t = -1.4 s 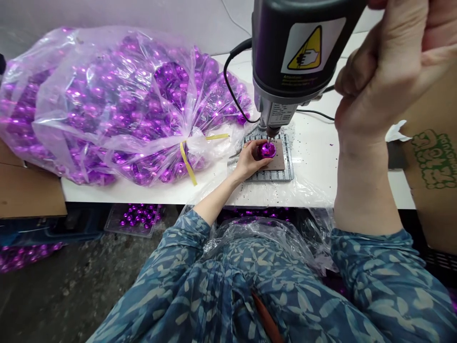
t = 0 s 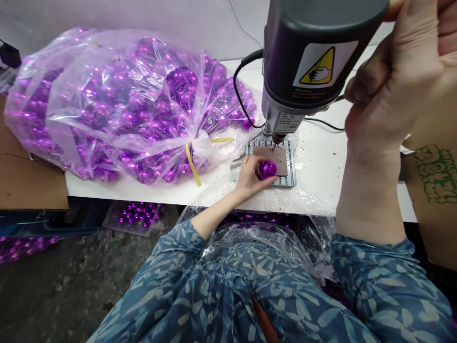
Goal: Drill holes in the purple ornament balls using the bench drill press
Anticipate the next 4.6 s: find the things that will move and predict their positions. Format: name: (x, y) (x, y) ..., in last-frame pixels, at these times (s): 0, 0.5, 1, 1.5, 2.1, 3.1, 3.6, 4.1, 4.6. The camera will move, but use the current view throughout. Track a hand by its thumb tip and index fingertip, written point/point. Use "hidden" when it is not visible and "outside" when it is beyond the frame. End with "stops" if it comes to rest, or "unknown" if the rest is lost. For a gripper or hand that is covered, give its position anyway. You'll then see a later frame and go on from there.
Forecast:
drill press feed lever: (340, 98) (340, 97) (340, 98) (340, 100) (334, 111) (329, 119) (341, 97) (342, 97) (340, 100)
purple ornament ball: hidden (243, 126) (247, 142) (266, 153) (272, 157) (272, 157) (271, 232) hidden hidden
purple ornament ball: hidden hidden hidden hidden hidden hidden hidden (241, 123) (260, 152)
left hand: (277, 182)/(269, 167) (248, 132)/(251, 130) (249, 139)/(248, 132) (269, 160)/(263, 147) (275, 166)/(270, 150) (275, 165)/(270, 150) (267, 192)/(260, 188) (248, 129)/(247, 120) (262, 156)/(258, 142)
right hand: outside/(380, 18) outside/(381, 24) outside/(381, 27) outside/(384, 26) (403, 65)/(362, 76) (379, 113)/(348, 113) outside/(385, 28) outside/(387, 28) outside/(388, 25)

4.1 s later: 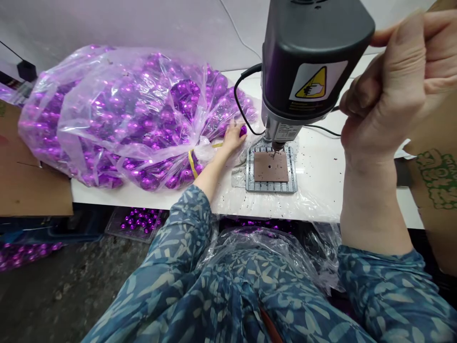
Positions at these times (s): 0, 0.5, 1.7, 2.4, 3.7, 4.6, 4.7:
drill press feed lever: (336, 109) (335, 111) (331, 120) (327, 127) (335, 112) (333, 115) (333, 116)
purple ornament ball: (241, 130) (261, 158) (272, 163) (273, 163) hidden hidden hidden
purple ornament ball: hidden hidden (227, 150) (227, 150) (243, 149) (261, 158) (264, 158)
left hand: (248, 136)/(248, 127) (263, 162)/(259, 148) (275, 172)/(269, 157) (275, 172)/(268, 157) (247, 154)/(246, 144) (263, 158)/(253, 152) (265, 158)/(256, 150)
right hand: (427, 9)/(375, 47) (426, 18)/(376, 44) (395, 73)/(358, 86) (365, 141)/(343, 131) (423, 15)/(369, 54) (417, 31)/(369, 60) (418, 31)/(367, 61)

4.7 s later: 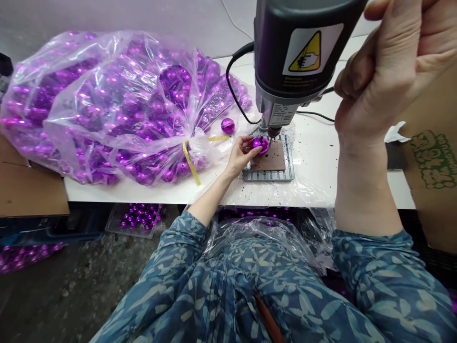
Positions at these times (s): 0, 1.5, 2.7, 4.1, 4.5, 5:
drill press feed lever: (329, 91) (333, 83) (322, 106) (331, 89) stops
purple ornament ball: (261, 146) (269, 151) (269, 151) hidden hidden hidden
purple ornament ball: (228, 126) (228, 126) (228, 126) (241, 137) (253, 145) (261, 149)
left hand: (262, 147)/(253, 140) (273, 161)/(267, 143) (274, 160)/(267, 144) (237, 129)/(241, 130) (245, 139)/(251, 139) (264, 149)/(257, 142)
right hand: outside/(365, 27) outside/(364, 24) (359, 122)/(341, 116) outside/(371, 22) outside/(373, 22) outside/(372, 26)

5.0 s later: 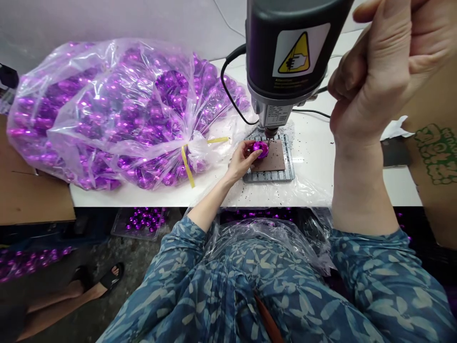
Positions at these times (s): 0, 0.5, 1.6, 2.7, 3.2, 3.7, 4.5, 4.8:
drill press feed lever: (323, 91) (324, 90) (317, 105) (323, 84) (329, 69) (328, 71) (324, 84) (325, 85)
purple ornament ball: (260, 150) (267, 152) (268, 151) (279, 230) hidden hidden hidden hidden
purple ornament ball: hidden hidden hidden hidden hidden hidden (231, 137) (243, 140)
left hand: (262, 149)/(256, 143) (271, 156)/(264, 145) (274, 156)/(266, 145) (254, 162)/(250, 163) unknown
right hand: outside/(361, 24) outside/(355, 20) (355, 115)/(335, 113) outside/(359, 5) outside outside outside/(359, 5) outside/(357, 12)

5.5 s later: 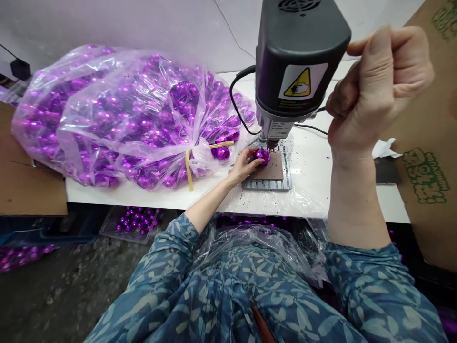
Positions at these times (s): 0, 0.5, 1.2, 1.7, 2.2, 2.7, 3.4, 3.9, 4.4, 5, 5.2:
drill press feed lever: (321, 110) (321, 110) (315, 120) (314, 124) (316, 120) (319, 110) (318, 112) (318, 113) (318, 113) (316, 119) (314, 122)
purple ornament ball: (262, 156) (268, 160) (268, 160) (267, 160) (268, 160) (267, 198) hidden hidden hidden hidden hidden
purple ornament ball: (222, 152) (222, 152) (222, 152) (222, 152) (222, 152) (222, 152) (238, 146) (261, 155) (267, 160) stops
left hand: (264, 159)/(259, 149) (271, 169)/(267, 154) (271, 169)/(267, 154) (271, 169)/(266, 154) (271, 168)/(266, 154) (250, 170)/(247, 165) (230, 139)/(236, 133) (265, 161)/(261, 146) (270, 169)/(266, 153) stops
right hand: (409, 28)/(351, 59) (405, 32)/(348, 61) (361, 105)/(335, 113) (349, 136)/(332, 131) (356, 107)/(337, 106) (386, 33)/(351, 57) (387, 38)/(351, 63) (393, 43)/(348, 69) (392, 44)/(345, 69) (363, 95)/(335, 103) (358, 114)/(333, 114)

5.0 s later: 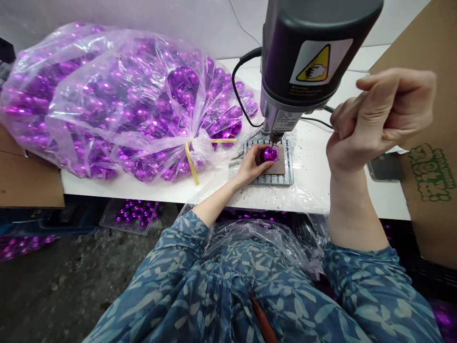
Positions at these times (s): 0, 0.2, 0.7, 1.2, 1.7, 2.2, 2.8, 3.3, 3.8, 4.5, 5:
drill press feed lever: (329, 110) (326, 112) (323, 118) (335, 98) (334, 97) (335, 98) (336, 100) (335, 100) (331, 105) (326, 115) (324, 117)
purple ornament ball: (270, 154) (270, 155) (269, 154) (263, 168) (267, 229) hidden hidden hidden hidden hidden hidden
purple ornament ball: hidden hidden hidden hidden (224, 133) (257, 152) (263, 151) (268, 154) stops
left hand: (274, 162)/(269, 148) (273, 162)/(269, 148) (274, 162)/(268, 148) (272, 176)/(267, 165) (233, 140)/(235, 134) (261, 159)/(260, 142) (265, 155)/(262, 145) (274, 162)/(269, 146) stops
right hand: (389, 80)/(352, 91) (380, 103)/(348, 103) (358, 131)/(336, 124) outside/(378, 25) outside/(378, 24) outside/(376, 30) outside/(372, 36) outside/(374, 38) (410, 44)/(364, 64) (370, 123)/(343, 119) (358, 131)/(336, 124)

